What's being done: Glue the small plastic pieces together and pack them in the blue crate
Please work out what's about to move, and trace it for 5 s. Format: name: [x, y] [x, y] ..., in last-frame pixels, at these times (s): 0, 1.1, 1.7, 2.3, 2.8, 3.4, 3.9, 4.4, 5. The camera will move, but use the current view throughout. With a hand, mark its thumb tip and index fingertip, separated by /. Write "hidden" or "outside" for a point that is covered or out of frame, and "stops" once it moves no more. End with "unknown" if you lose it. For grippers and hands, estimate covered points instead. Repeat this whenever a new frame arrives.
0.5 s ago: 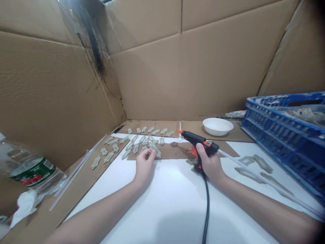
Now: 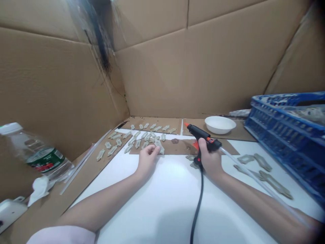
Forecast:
black and orange hot glue gun: [203, 138] [202, 133] [210, 131] [204, 133] [203, 133] [180, 158] stops
small translucent gray plastic piece: [160, 147] hidden [162, 123] stops
small translucent gray plastic piece: [190, 158] [190, 158] [195, 158] [178, 155] [170, 147] [161, 144] [163, 144] stops
right hand: [200, 141]/[196, 147] [200, 137]/[196, 142] [210, 134]/[201, 139] [203, 136]/[197, 143] [203, 137]/[198, 143] [181, 163]/[183, 156] [182, 161]/[186, 160] [183, 159]/[187, 160] [182, 160]/[188, 161]

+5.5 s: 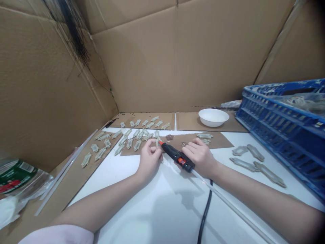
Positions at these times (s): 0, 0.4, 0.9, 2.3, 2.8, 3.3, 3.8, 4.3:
black and orange hot glue gun: [178, 157] [179, 158] [178, 157] [180, 146] [181, 141] stops
small translucent gray plastic piece: [157, 142] [157, 143] [157, 143] [140, 135] [149, 138] [152, 139] stops
left hand: [162, 149]/[161, 145] [163, 148]/[162, 145] [163, 148]/[161, 145] [146, 138]/[147, 138] [151, 138]/[149, 146] [152, 140]/[150, 148] [156, 141]/[154, 148] [156, 141]/[155, 149]
right hand: [181, 157]/[186, 159] [181, 157]/[188, 160] [181, 157]/[187, 159] [177, 151]/[181, 156] [180, 143]/[182, 154] [179, 144]/[183, 154] [178, 145]/[181, 155] [179, 144]/[178, 151]

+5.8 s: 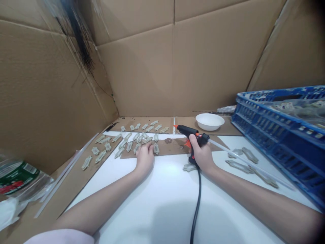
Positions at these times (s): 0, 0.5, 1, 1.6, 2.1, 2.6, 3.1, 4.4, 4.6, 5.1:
black and orange hot glue gun: [192, 134] [193, 134] [196, 134] [198, 132] [192, 139] [184, 148] [176, 159] stops
small translucent gray plastic piece: [189, 167] [189, 167] [189, 167] [182, 166] [177, 162] [161, 148] [157, 147] stops
left hand: [153, 146]/[155, 148] [154, 151]/[149, 140] [155, 148]/[150, 138] [182, 174]/[184, 168] [173, 165]/[180, 159] [164, 149]/[160, 149] [161, 148]/[161, 150] [162, 150]/[159, 141] stops
right hand: [191, 136]/[187, 144] [192, 136]/[187, 143] [194, 136]/[188, 143] [197, 134]/[190, 140] [190, 141]/[192, 145] [183, 154]/[188, 156] [179, 163]/[183, 161] stops

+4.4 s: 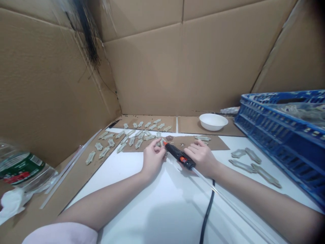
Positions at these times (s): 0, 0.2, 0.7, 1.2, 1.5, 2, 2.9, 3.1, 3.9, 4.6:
black and orange hot glue gun: [180, 156] [180, 156] [180, 156] [181, 156] [181, 155] [182, 149] [185, 148] [185, 148] [188, 139] [187, 140]
left hand: [166, 148]/[162, 139] [166, 148]/[162, 139] [166, 148]/[163, 138] [166, 146]/[162, 138] [165, 147]/[162, 137] [162, 142]/[159, 137] [161, 145]/[159, 140] [161, 145]/[160, 140] [159, 143]/[157, 140] [163, 145]/[162, 147]
right hand: [183, 158]/[188, 159] [182, 158]/[189, 159] [183, 158]/[189, 159] [183, 157]/[189, 159] [183, 157]/[189, 158] [183, 153]/[189, 154] [184, 152]/[190, 152] [184, 152]/[190, 152] [185, 135]/[188, 147] [184, 137]/[188, 149]

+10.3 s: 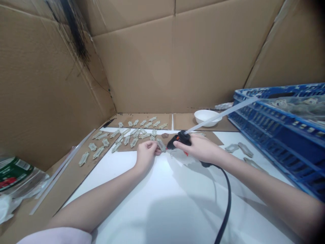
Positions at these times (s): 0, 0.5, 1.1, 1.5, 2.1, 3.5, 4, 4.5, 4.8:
black and orange hot glue gun: [181, 140] [184, 130] [177, 134] [179, 133] [180, 132] [180, 133] [181, 132] [181, 132] [179, 135]
small translucent gray plastic piece: [161, 145] [162, 143] [170, 150] [171, 149] [172, 148] [173, 148] [173, 148] [172, 148] [170, 149]
left hand: [158, 143]/[160, 146] [159, 139]/[161, 144] [167, 145]/[167, 148] [151, 143]/[152, 144] [161, 140]/[161, 144] [161, 143]/[160, 143] [162, 141]/[161, 142] [161, 143]/[159, 149] [170, 149]/[168, 149]
right hand: [175, 143]/[183, 150] [182, 128]/[183, 143] [171, 147]/[171, 142] [172, 145]/[173, 142] [173, 144]/[171, 140] [173, 143]/[172, 139] [174, 143]/[172, 137] [173, 143]/[172, 138] [172, 146]/[171, 140]

